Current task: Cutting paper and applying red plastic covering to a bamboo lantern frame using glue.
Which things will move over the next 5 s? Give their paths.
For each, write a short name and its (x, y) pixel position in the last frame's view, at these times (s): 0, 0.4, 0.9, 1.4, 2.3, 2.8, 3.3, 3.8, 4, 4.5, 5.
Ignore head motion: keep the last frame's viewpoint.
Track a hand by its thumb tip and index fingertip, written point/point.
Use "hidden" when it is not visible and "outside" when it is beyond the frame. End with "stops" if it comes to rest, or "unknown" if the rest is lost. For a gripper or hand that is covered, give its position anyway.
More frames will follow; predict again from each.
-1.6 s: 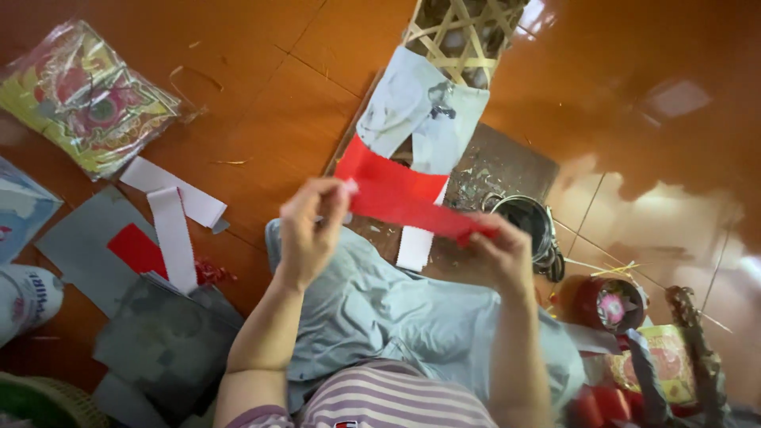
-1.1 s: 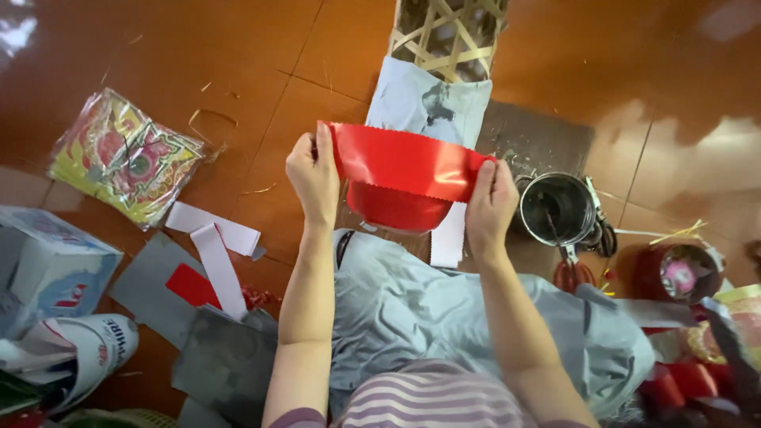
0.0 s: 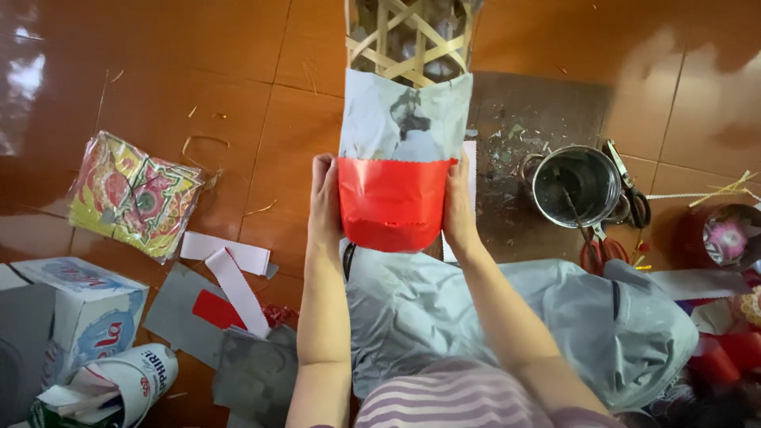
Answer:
glue brush: (574, 214) (574, 214) (574, 214) (577, 197) (484, 203) (491, 250) (495, 221) (501, 193) (584, 194) (572, 216) (572, 216)
red plastic strip with white back: (470, 184) (470, 184) (470, 184) (470, 184) (469, 194) (466, 192) (464, 186) (467, 198) (463, 198) (494, 249) (455, 279)
left hand: (333, 159)/(339, 161) (315, 172)/(321, 145) (305, 170)/(331, 155) (448, 250)/(439, 241) (460, 241)/(460, 232) (456, 235)/(464, 232) (449, 229)/(458, 229) (451, 237)/(460, 236) (450, 231)/(460, 230) (464, 249)/(454, 225) (409, 279)/(406, 278)
right hand: (457, 163)/(447, 140) (461, 189)/(479, 156) (438, 206)/(460, 158) (577, 222)/(573, 208) (512, 235)/(501, 215) (518, 283)/(510, 269) (517, 268)/(509, 243) (512, 238)/(510, 214) (584, 244)/(589, 222) (489, 248)/(489, 242) (493, 147)/(477, 133)

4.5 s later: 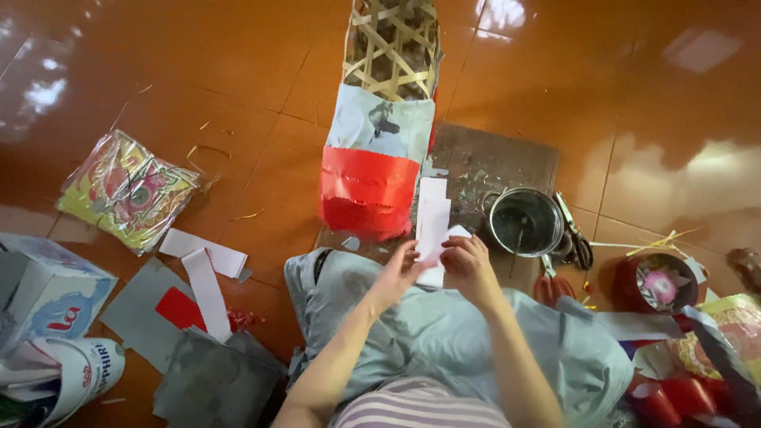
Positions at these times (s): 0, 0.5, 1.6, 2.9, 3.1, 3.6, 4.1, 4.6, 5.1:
red plastic strip with white back: (442, 252) (403, 267) (357, 210) (356, 220) (354, 221) (354, 209) (352, 139) (374, 156) (378, 163)
paper-covered bamboo lantern frame: (385, 105) (385, 105) (385, 105) (385, 105) (385, 105) (385, 105) (385, 105) (385, 105) (389, 120)
left hand: (422, 263)/(417, 243) (362, 258)/(359, 255) (346, 168)/(351, 170) (358, 178)/(360, 176) (358, 175)/(359, 174) (348, 163)/(353, 164) (293, 96)/(305, 93) (303, 149)/(291, 121) (321, 165)/(327, 147)
right hand: (443, 263)/(444, 257) (453, 176)/(442, 165) (399, 139)/(408, 118) (381, 131)/(385, 118) (381, 126)/(386, 124) (417, 119)/(406, 118) (409, 201)/(404, 179) (439, 159)/(425, 169) (431, 170)/(428, 182)

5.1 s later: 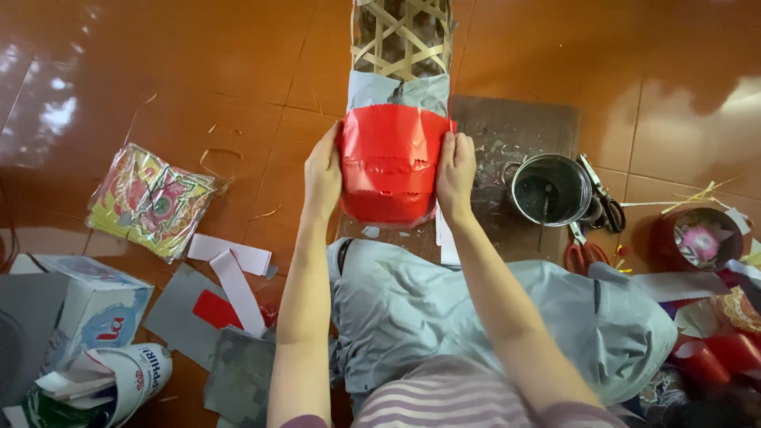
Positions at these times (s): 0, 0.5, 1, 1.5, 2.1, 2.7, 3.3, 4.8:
glue brush: (545, 209) (545, 209) (545, 209) (545, 209) (545, 209) (545, 209) (545, 209) (459, 197)
red plastic strip with white back: (392, 132) (392, 133) (390, 136) (386, 132) (378, 137) stops
red plastic strip with white back: (447, 238) (447, 238) (447, 238) (447, 238) (458, 196) (472, 205) (472, 205) (450, 206)
paper-covered bamboo lantern frame: (398, 83) (398, 82) (396, 85) (390, 83) (383, 109) (364, 110) (365, 108) (365, 85)
left hand: (331, 143)/(334, 123) (333, 143)/(346, 124) (334, 151)/(352, 136) (331, 140)/(336, 118) (337, 162)/(344, 149) (352, 166)/(354, 157) (384, 204)/(381, 197) (447, 242)/(449, 234)
right hand: (449, 134)/(446, 148) (446, 139)/(447, 116) (439, 154)/(442, 124) (444, 161)/(456, 128) (442, 221)/(446, 198) (420, 216)/(439, 183) (424, 223)/(450, 186) (483, 228)/(477, 212)

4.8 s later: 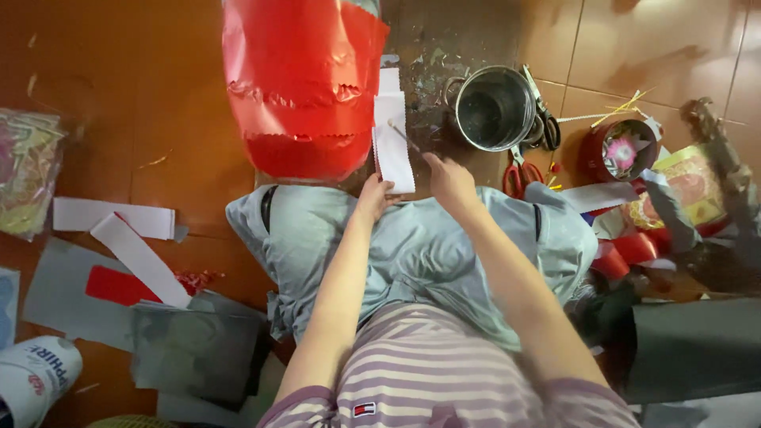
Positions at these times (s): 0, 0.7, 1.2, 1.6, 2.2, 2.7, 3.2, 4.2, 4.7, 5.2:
glue brush: (408, 140) (411, 217) (433, 211) (386, 137) (403, 130) (478, 147) stops
red plastic strip with white back: (394, 143) (396, 141) (390, 149) (381, 156) (387, 159) (392, 183) (386, 201) (256, 32) stops
paper-covered bamboo lantern frame: (303, 24) (303, 24) (303, 24) (303, 24) (303, 24) (303, 24) (303, 24) outside stops
left hand: (392, 183)/(394, 172) (387, 177)/(394, 174) (381, 178)/(391, 176) (374, 185)/(385, 184) (381, 189)/(390, 186) (375, 180)/(389, 175) (364, 214)/(367, 207) outside/(171, 23) (134, 18)/outside (165, 42)/(193, 8)
right hand: (433, 169)/(425, 152) (439, 246)/(431, 233) (449, 246)/(444, 229) (401, 167)/(395, 150) (412, 164)/(403, 138) (408, 206)/(398, 191) (400, 204)/(390, 181) (336, 56)/(331, 66) (346, 51)/(359, 1) (326, 58)/(334, 8)

